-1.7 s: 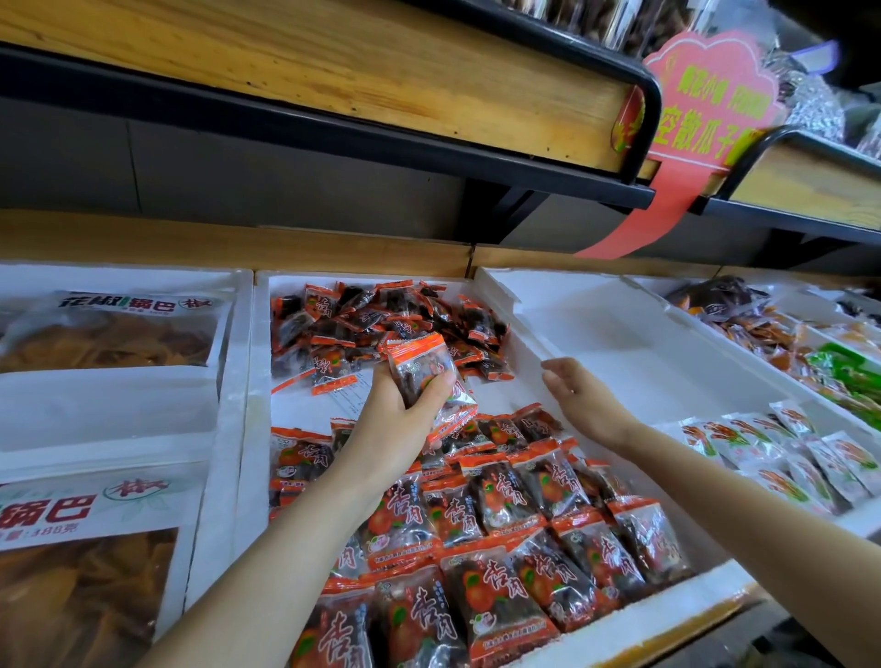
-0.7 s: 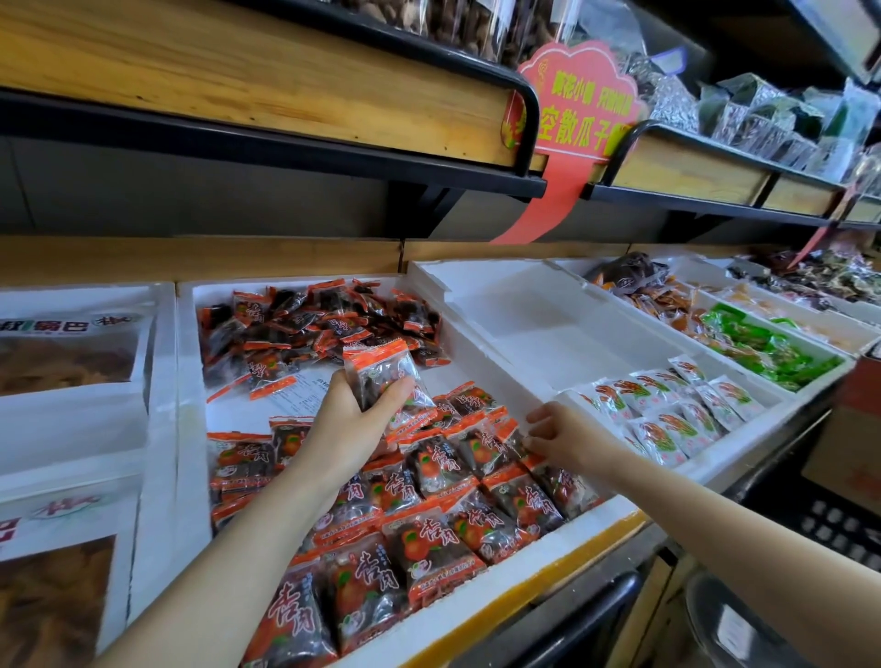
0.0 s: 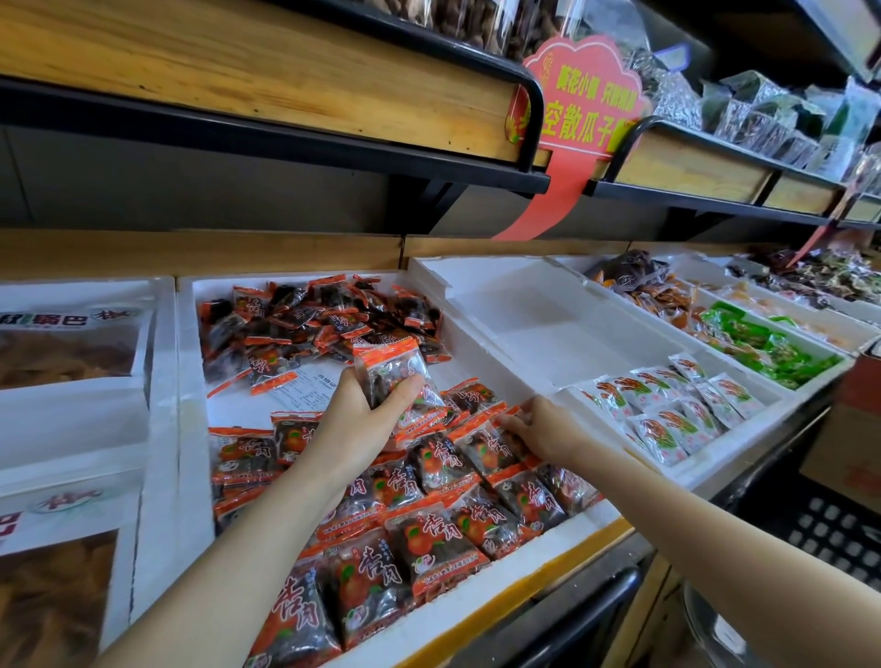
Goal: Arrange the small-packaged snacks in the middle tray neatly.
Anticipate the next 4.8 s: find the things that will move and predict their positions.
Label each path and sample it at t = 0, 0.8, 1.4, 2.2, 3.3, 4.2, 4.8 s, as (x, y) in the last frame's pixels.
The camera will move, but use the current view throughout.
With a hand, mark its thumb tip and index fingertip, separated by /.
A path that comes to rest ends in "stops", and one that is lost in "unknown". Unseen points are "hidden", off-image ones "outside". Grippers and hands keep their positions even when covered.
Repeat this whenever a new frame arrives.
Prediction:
bunch of orange-edged snack packets: (399, 381) (411, 390) (414, 391) (415, 391) (424, 399) (432, 408) (411, 389)
orange-edged snack packet: (520, 432) (532, 437) (538, 419) (563, 474) (556, 478) stops
left hand: (417, 369)/(400, 370) (427, 376)/(410, 378) (431, 376)/(409, 371) (433, 379)/(411, 378) (449, 391)/(426, 392) (456, 394)/(431, 402) (414, 355)/(412, 360)
right hand: (495, 410)/(518, 424) (532, 411)/(545, 404) (534, 397)/(535, 412) (555, 455)/(568, 454) (536, 458)/(550, 426) (536, 432)/(546, 398) (503, 368)/(510, 379)

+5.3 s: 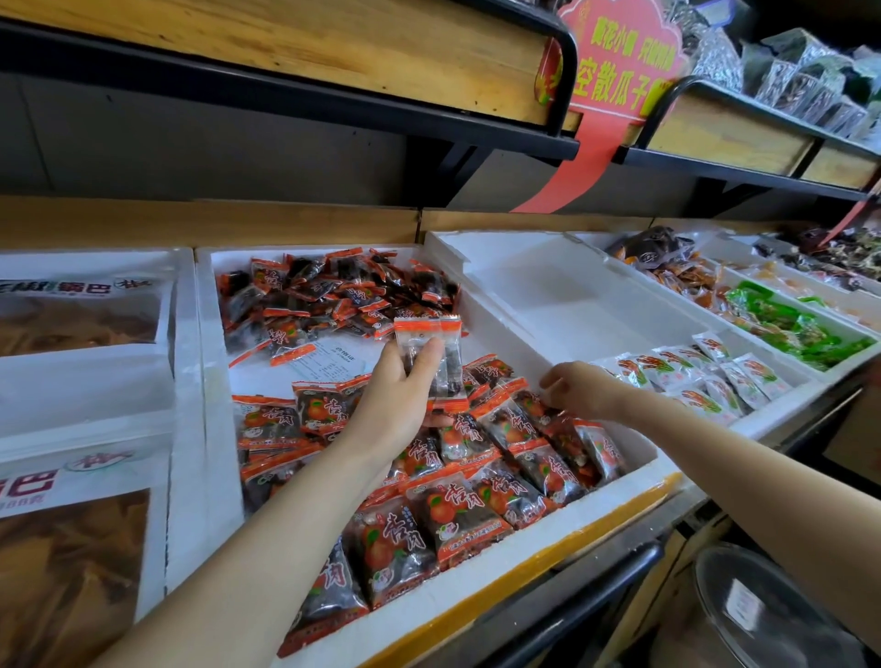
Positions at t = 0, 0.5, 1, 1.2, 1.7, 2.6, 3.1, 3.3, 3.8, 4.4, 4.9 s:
bunch of orange-edged snack packets: (432, 361) (446, 370) (421, 359) (413, 409) (388, 430) (388, 463) (549, 398) (567, 413) (554, 457) stops
orange-edged snack packet: hidden hidden (484, 363) (481, 368) (441, 433) (523, 429) hidden hidden hidden hidden hidden
orange-edged snack packet: (602, 449) (602, 449) (602, 449) (602, 449) (602, 449) (602, 449) (602, 449) (602, 449) (591, 445) (579, 440) (594, 375)
left hand: (433, 322)/(431, 325) (459, 345)/(452, 357) (423, 351)/(430, 350) (413, 360)/(433, 372) (436, 434)/(409, 397) (398, 473)/(380, 422) (505, 427)/(519, 402) (521, 470)/(517, 430) (519, 487)/(519, 439) (524, 486)/(524, 437) (502, 487)/(502, 431)
right hand: (546, 394)/(542, 386) (502, 366)/(500, 353) (502, 354)/(525, 353) (496, 376)/(508, 381) (472, 452)/(459, 418) (496, 464)/(496, 420) (556, 362)/(541, 379) (556, 372)/(562, 396) (569, 404)/(548, 383) (576, 457)/(585, 408) (572, 408)/(591, 355)

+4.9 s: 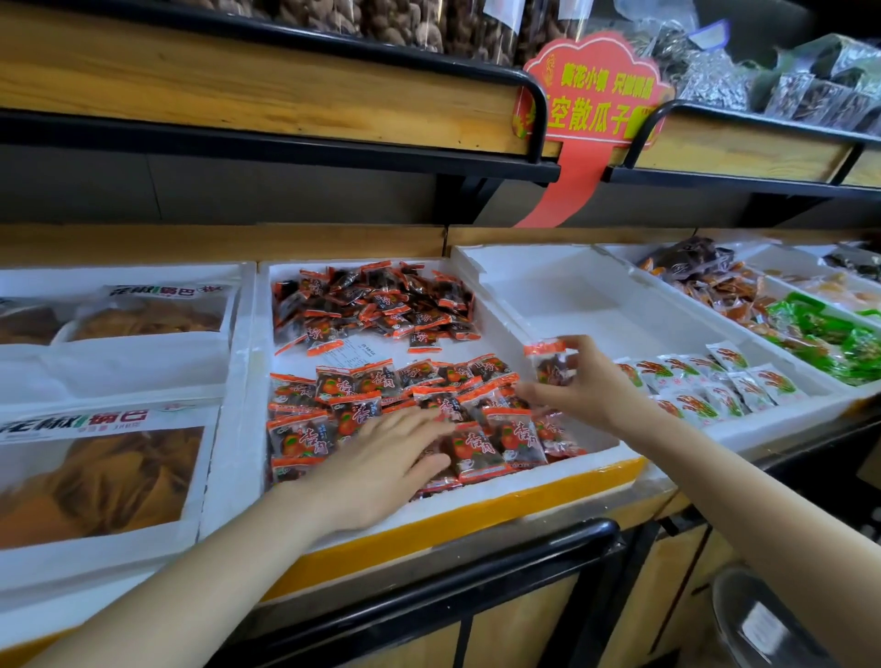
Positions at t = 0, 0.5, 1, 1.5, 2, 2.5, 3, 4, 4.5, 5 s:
orange-edged snack packet: (551, 368) (358, 453) (347, 489) (354, 484) stops
bunch of orange-edged snack packets: hidden hidden hidden hidden hidden (323, 303) (292, 283) (293, 312) (365, 316) (399, 337)
orange-edged snack packet: hidden hidden hidden hidden hidden hidden hidden (354, 304) (542, 376) (552, 430)
left hand: (450, 449)/(462, 409) (321, 481)/(345, 447) (298, 506)/(355, 450) (328, 339)/(333, 311) (333, 331)/(326, 299) (326, 289)/(322, 293) (297, 261)/(302, 265) (300, 297)/(300, 302) (380, 304)/(376, 317) (413, 328)/(394, 350)
right hand: (515, 390)/(543, 349) (337, 439)/(362, 431) (339, 486)/(313, 445) (391, 334)/(387, 311) (381, 337)/(379, 310) (394, 306)/(387, 301) (307, 272)/(286, 260) (352, 317)/(361, 308) (543, 377)/(554, 394) (549, 416)/(576, 444)

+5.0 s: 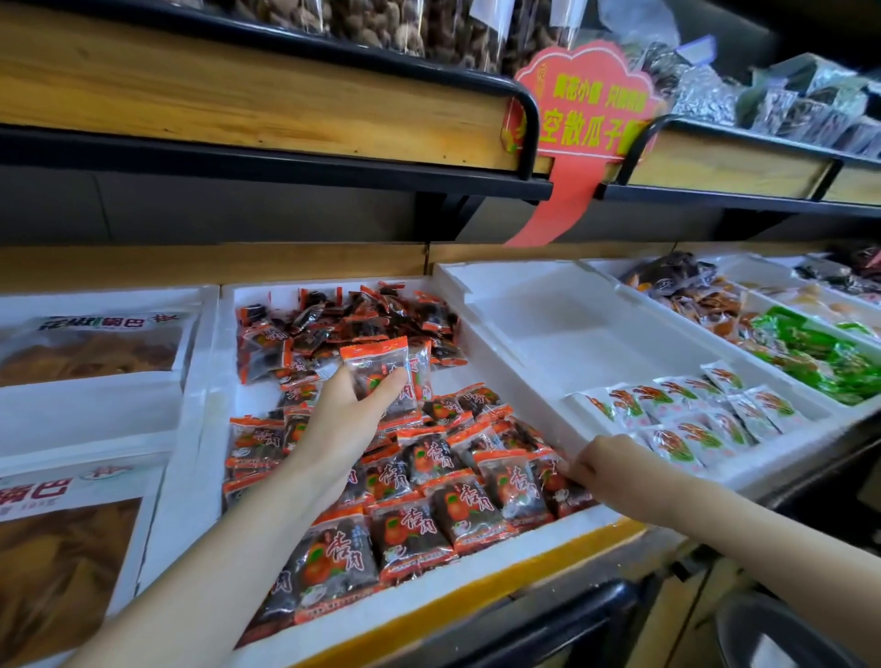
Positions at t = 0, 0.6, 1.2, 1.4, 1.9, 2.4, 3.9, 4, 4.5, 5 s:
bunch of orange-edged snack packets: (385, 377) (380, 382) (370, 387) (369, 388) (367, 389) (316, 423) (188, 470) (259, 451) (362, 470) (406, 519)
left hand: (402, 367)/(381, 391) (395, 375)/(379, 398) (386, 379)/(356, 404) (386, 380)/(358, 404) (386, 376)/(375, 397) (324, 400)/(332, 386) (199, 444)/(218, 428) (254, 434)/(265, 430) (351, 485)/(351, 431) (340, 550)/(354, 478)
right hand: (555, 459)/(587, 490) (527, 421)/(537, 422) (499, 434)/(518, 410) (497, 431)/(520, 401) (516, 394)/(523, 388) (360, 414)/(352, 424) (259, 417)/(243, 423) (258, 427)/(248, 436) (368, 439)/(363, 447) (396, 483)/(374, 476)

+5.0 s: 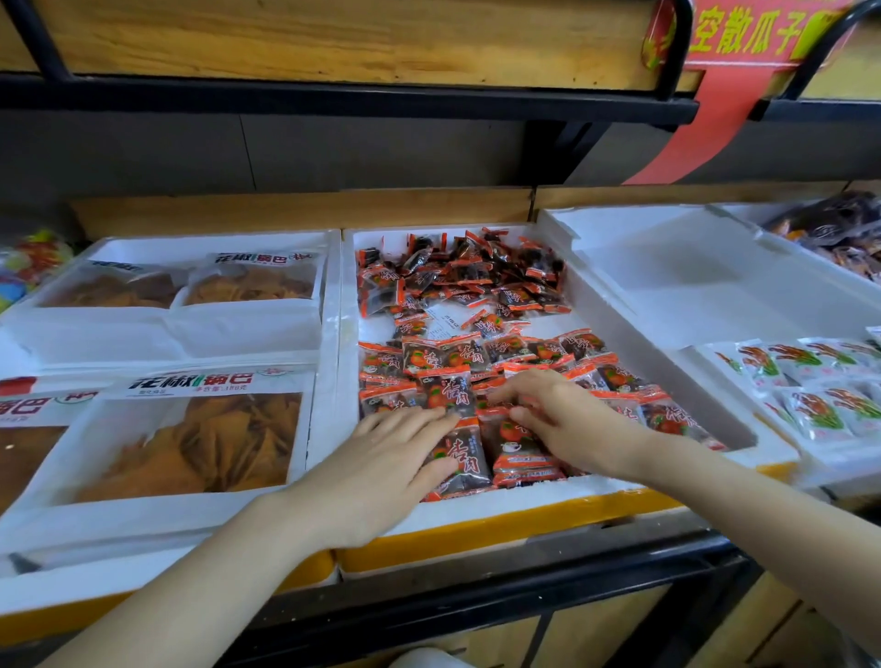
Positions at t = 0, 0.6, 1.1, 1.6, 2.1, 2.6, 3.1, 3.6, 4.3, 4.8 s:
bunch of orange-edged snack packets: (410, 326) (410, 326) (410, 326) (418, 322) (417, 334) (415, 325) (433, 252) (340, 276) (332, 296) (341, 289)
orange-edged snack packet: (486, 325) (486, 325) (486, 325) (483, 326) (481, 321) (473, 303) (464, 261) hidden hidden hidden
orange-edged snack packet: hidden hidden hidden hidden hidden hidden (400, 328) (400, 328) (395, 309) (395, 318)
left hand: (460, 451)/(469, 397) (473, 461)/(480, 389) (484, 388)/(497, 351) (428, 336)/(425, 313) (427, 352)/(429, 322) (435, 348)/(423, 317) (440, 239)/(447, 254) (334, 253)/(331, 251) (327, 276)/(330, 274) (344, 266)/(340, 266)
right hand: (507, 406)/(486, 399) (515, 482)/(488, 399) (521, 341)/(507, 316) (487, 333)/(485, 314) (481, 322)/(489, 317) (476, 296)/(482, 296) (467, 249)/(469, 256) (407, 313)/(431, 328) (397, 295)/(399, 292) (349, 257)/(354, 254)

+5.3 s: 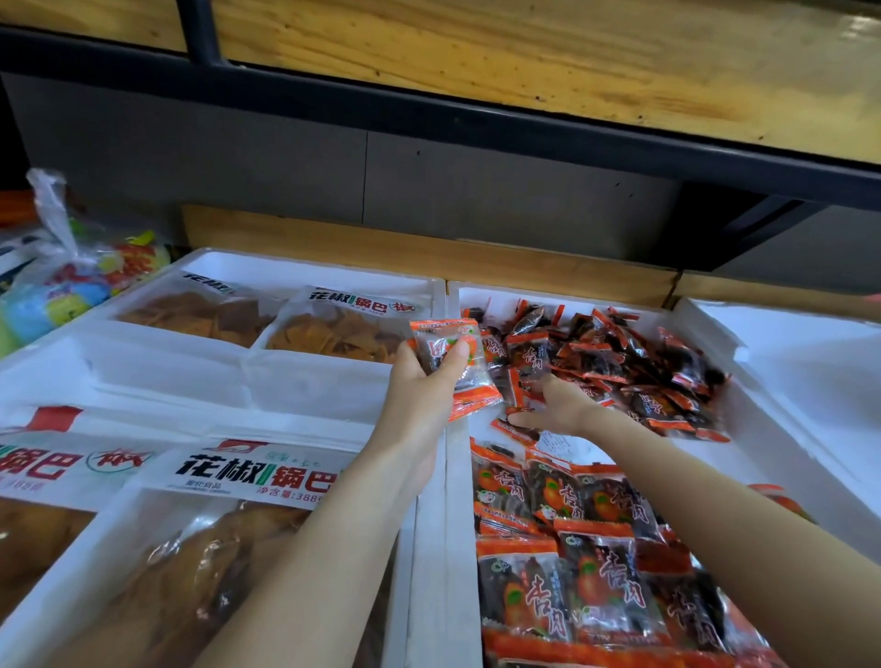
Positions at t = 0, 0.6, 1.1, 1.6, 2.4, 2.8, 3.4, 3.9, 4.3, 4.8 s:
orange-edged snack packet: (518, 424) (559, 441) (502, 444) (502, 438) (489, 442) stops
orange-edged snack packet: hidden hidden hidden hidden hidden hidden hidden (528, 399) (518, 381) (573, 383)
left hand: (465, 340)/(451, 328) (465, 343)/(453, 334) (464, 345)/(449, 337) (462, 344)/(446, 338) (463, 344)/(440, 340) (464, 346)/(446, 341) (470, 348)/(435, 342) (467, 350)/(449, 346) stops
right hand: (509, 416)/(534, 382) (554, 433)/(552, 425) (505, 453)/(493, 446) (479, 415)/(506, 430) (484, 426)/(499, 435) (507, 414)/(514, 398) (538, 446)/(539, 442) (510, 402)/(525, 410) (519, 382)/(500, 380) (580, 360)/(574, 365)

